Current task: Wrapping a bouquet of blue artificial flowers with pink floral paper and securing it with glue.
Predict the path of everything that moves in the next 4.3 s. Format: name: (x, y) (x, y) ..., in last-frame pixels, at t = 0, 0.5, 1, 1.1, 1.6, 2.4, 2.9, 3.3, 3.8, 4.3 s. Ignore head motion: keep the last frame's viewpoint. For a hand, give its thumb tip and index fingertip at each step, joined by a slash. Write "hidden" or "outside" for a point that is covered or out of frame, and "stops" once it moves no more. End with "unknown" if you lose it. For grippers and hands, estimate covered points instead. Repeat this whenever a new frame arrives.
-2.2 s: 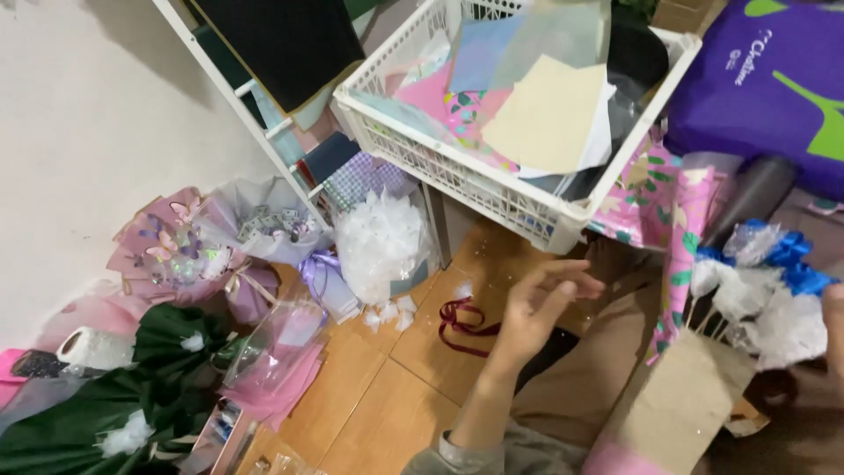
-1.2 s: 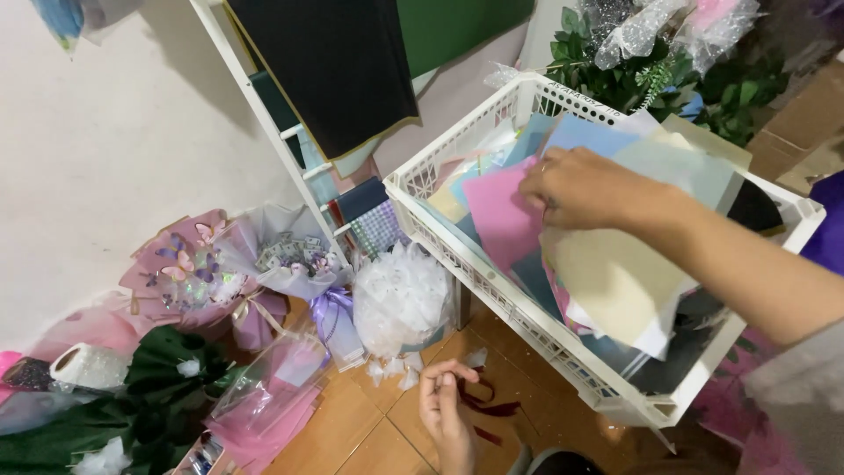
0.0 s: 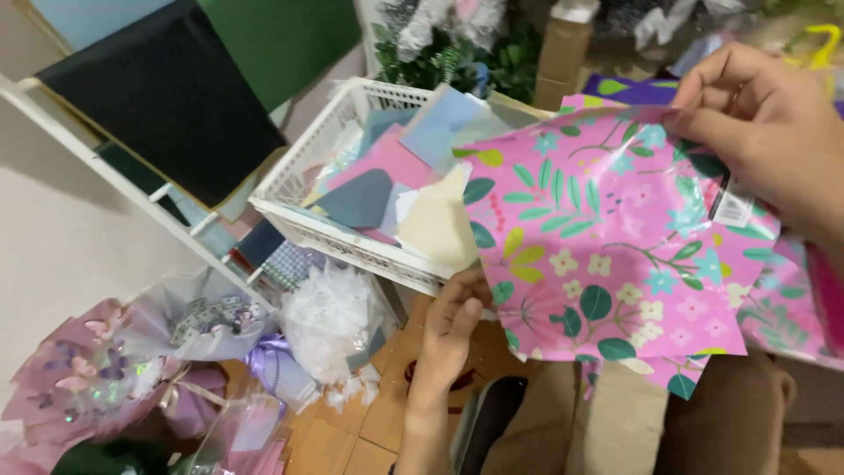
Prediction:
pink floral paper sheet: (600, 237) (483, 395) (562, 453) (578, 460) (595, 473) outside outside outside outside outside
pink floral paper sheet with barcode: (738, 237) outside outside outside outside outside (760, 441) (774, 422) (794, 454) (794, 454)
left hand: (479, 297)/(492, 272) (416, 407)/(421, 352) (481, 436)/(491, 384) (498, 437)/(509, 397) (519, 445)/(529, 415) (542, 452)/(550, 408) (538, 449)/(547, 417) (531, 444)/(539, 405) outside/(602, 442) outside/(649, 439)
right hand: (663, 114)/(683, 104) (832, 446)/(830, 426) (789, 465)/(803, 468) (804, 446)/(822, 452) (774, 457)/(783, 444) outside (796, 474)/(810, 465) (822, 448)/(843, 435) outside outside

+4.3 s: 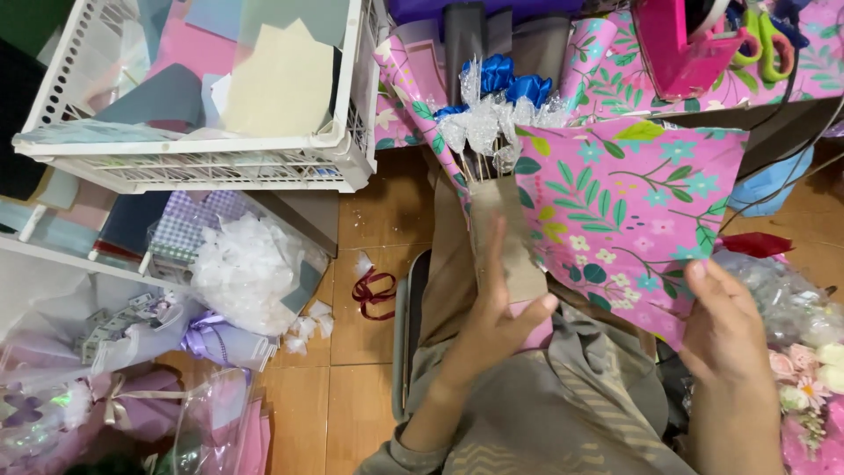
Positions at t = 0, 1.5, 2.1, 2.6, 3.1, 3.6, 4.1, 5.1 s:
pink floral paper sheet: (626, 218) (499, 250) (502, 249) (501, 249) (505, 250) (510, 250) (534, 232) (526, 222)
left hand: (552, 298)/(499, 217) (501, 261)/(504, 241) (504, 261)/(506, 242) (501, 258)/(505, 239) (510, 260)/(516, 240) (516, 262)/(522, 243) (578, 294)/(576, 263) (545, 272)/(544, 252)
right hand: (688, 269)/(659, 250) (563, 306)/(567, 282) (570, 299)/(592, 283) (570, 310)/(575, 289) (570, 303)/(570, 297) (574, 296)/(573, 294) (589, 274)/(595, 271) (745, 105)/(749, 95)

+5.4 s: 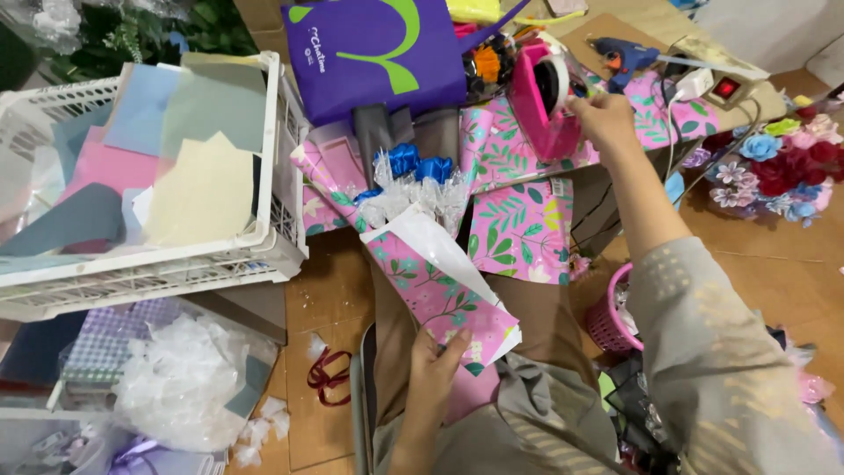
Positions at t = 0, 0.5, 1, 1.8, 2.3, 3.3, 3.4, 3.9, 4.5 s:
pink floral paper sheet: (438, 284) (445, 283) (448, 289) (450, 294) (447, 291) (463, 313) (454, 325) (449, 329) (441, 349)
left hand: (468, 330)/(461, 309) (473, 329)/(472, 307) (472, 332)/(467, 332) (477, 340)/(476, 320) (479, 342)/(478, 316) (478, 346)/(475, 323) (466, 338)/(460, 317) (452, 325)/(446, 312) (412, 322)/(418, 305)
right hand: (570, 102)/(574, 116) (586, 115)/(587, 124) (588, 140)/(593, 149) (499, 335)/(491, 325) (482, 337)/(498, 309) (507, 351)/(535, 360) (504, 358)/(526, 364) (500, 385)/(487, 361) (498, 381)/(508, 394)

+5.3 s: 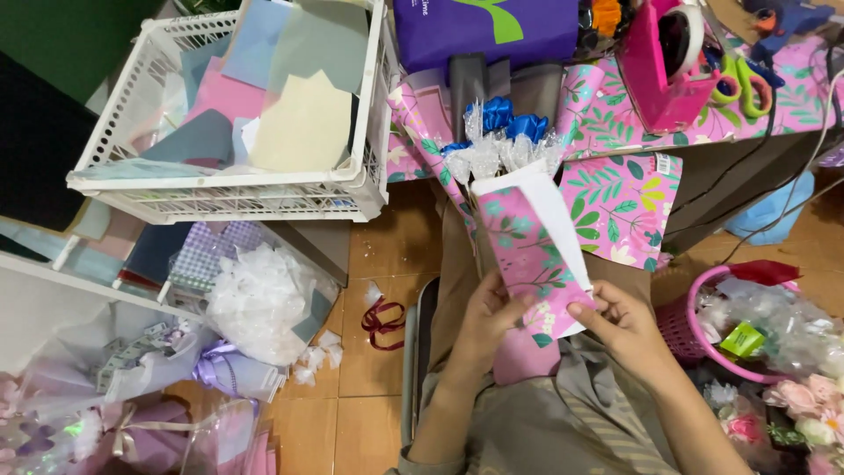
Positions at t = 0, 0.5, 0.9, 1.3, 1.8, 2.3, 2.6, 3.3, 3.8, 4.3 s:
pink floral paper sheet: (533, 251) (383, 211) (393, 210) (439, 190) (413, 177) (414, 175) (417, 173) (420, 170) (451, 159) (548, 165)
blue flower bouquet with cardboard base: (505, 158) (502, 199) (516, 195) (536, 191) (496, 196) (497, 198) (495, 200) (493, 201) (507, 202) (546, 157)
left hand: (536, 294)/(524, 270) (419, 275)/(412, 250) (417, 271)/(401, 240) (459, 243)/(448, 220) (470, 227)/(451, 217) (461, 243)/(456, 238) (469, 235)/(467, 232) (478, 233)/(463, 222) (486, 235)/(459, 213) (511, 255)/(478, 209)
right hand: (571, 309)/(567, 304) (537, 251)/(549, 226) (539, 240)/(542, 223) (562, 245)/(568, 224) (519, 240)/(533, 217) (515, 242)/(534, 218) (514, 242)/(533, 219) (517, 247)/(532, 223) (525, 256)/(533, 225) (607, 189)/(622, 127)

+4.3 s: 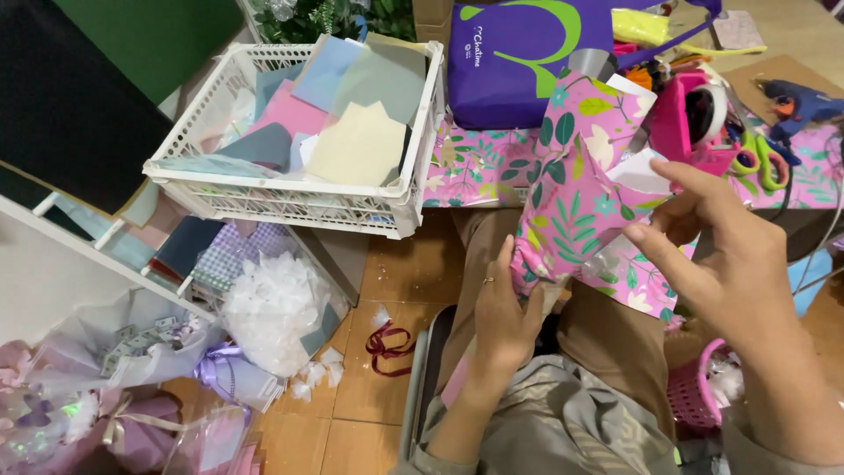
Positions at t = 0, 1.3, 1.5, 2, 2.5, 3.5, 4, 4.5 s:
pink floral paper sheet: (580, 205) (545, 203) (495, 185) (502, 195) (500, 192) (510, 191) stops
blue flower bouquet with cardboard base: (587, 191) (579, 248) (557, 235) (575, 245) (569, 246) stops
left hand: (538, 282)/(511, 237) (530, 277)/(504, 237) (518, 267)/(500, 233) (530, 276)/(517, 240) (531, 278)/(511, 262) (518, 272)/(515, 275) (524, 272)/(504, 256) (515, 270)/(505, 256)
right hand: (637, 228)/(655, 175) (663, 255)/(656, 256) (613, 316)/(603, 314) (572, 298)/(599, 326) (567, 298)/(591, 314) (566, 302)/(585, 316) (565, 304)/(577, 321) (563, 305)/(579, 331)

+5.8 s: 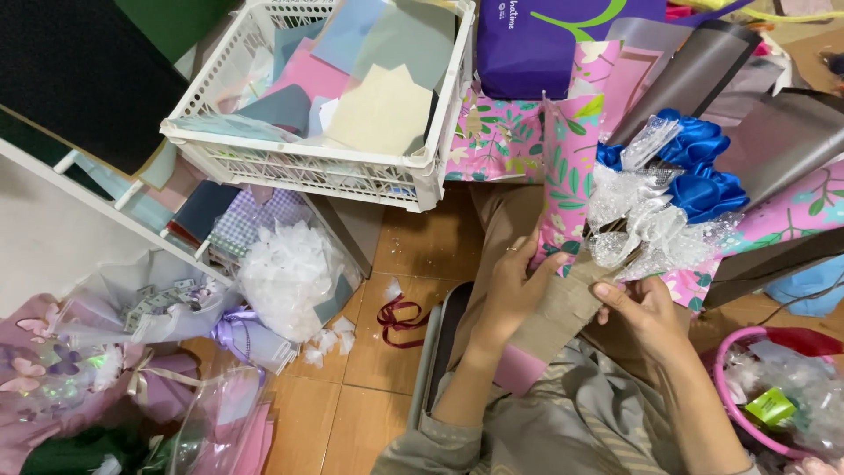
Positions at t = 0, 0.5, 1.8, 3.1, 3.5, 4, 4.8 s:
pink floral paper sheet: (567, 178) (564, 168) (527, 154) stops
blue flower bouquet with cardboard base: (609, 231) (606, 223) (578, 200) stops
left hand: (565, 259)/(548, 221) (548, 253)/(525, 215) (543, 218)/(517, 200) (544, 218)/(532, 205) (542, 219)/(524, 202) (539, 225)/(515, 201) (544, 225)/(521, 204)
right hand: (598, 288)/(601, 294) (605, 275)/(606, 265) (769, 109)/(781, 126) (801, 160)/(805, 169) (792, 172)/(796, 187) (660, 227)/(648, 231) (562, 223)/(568, 223)

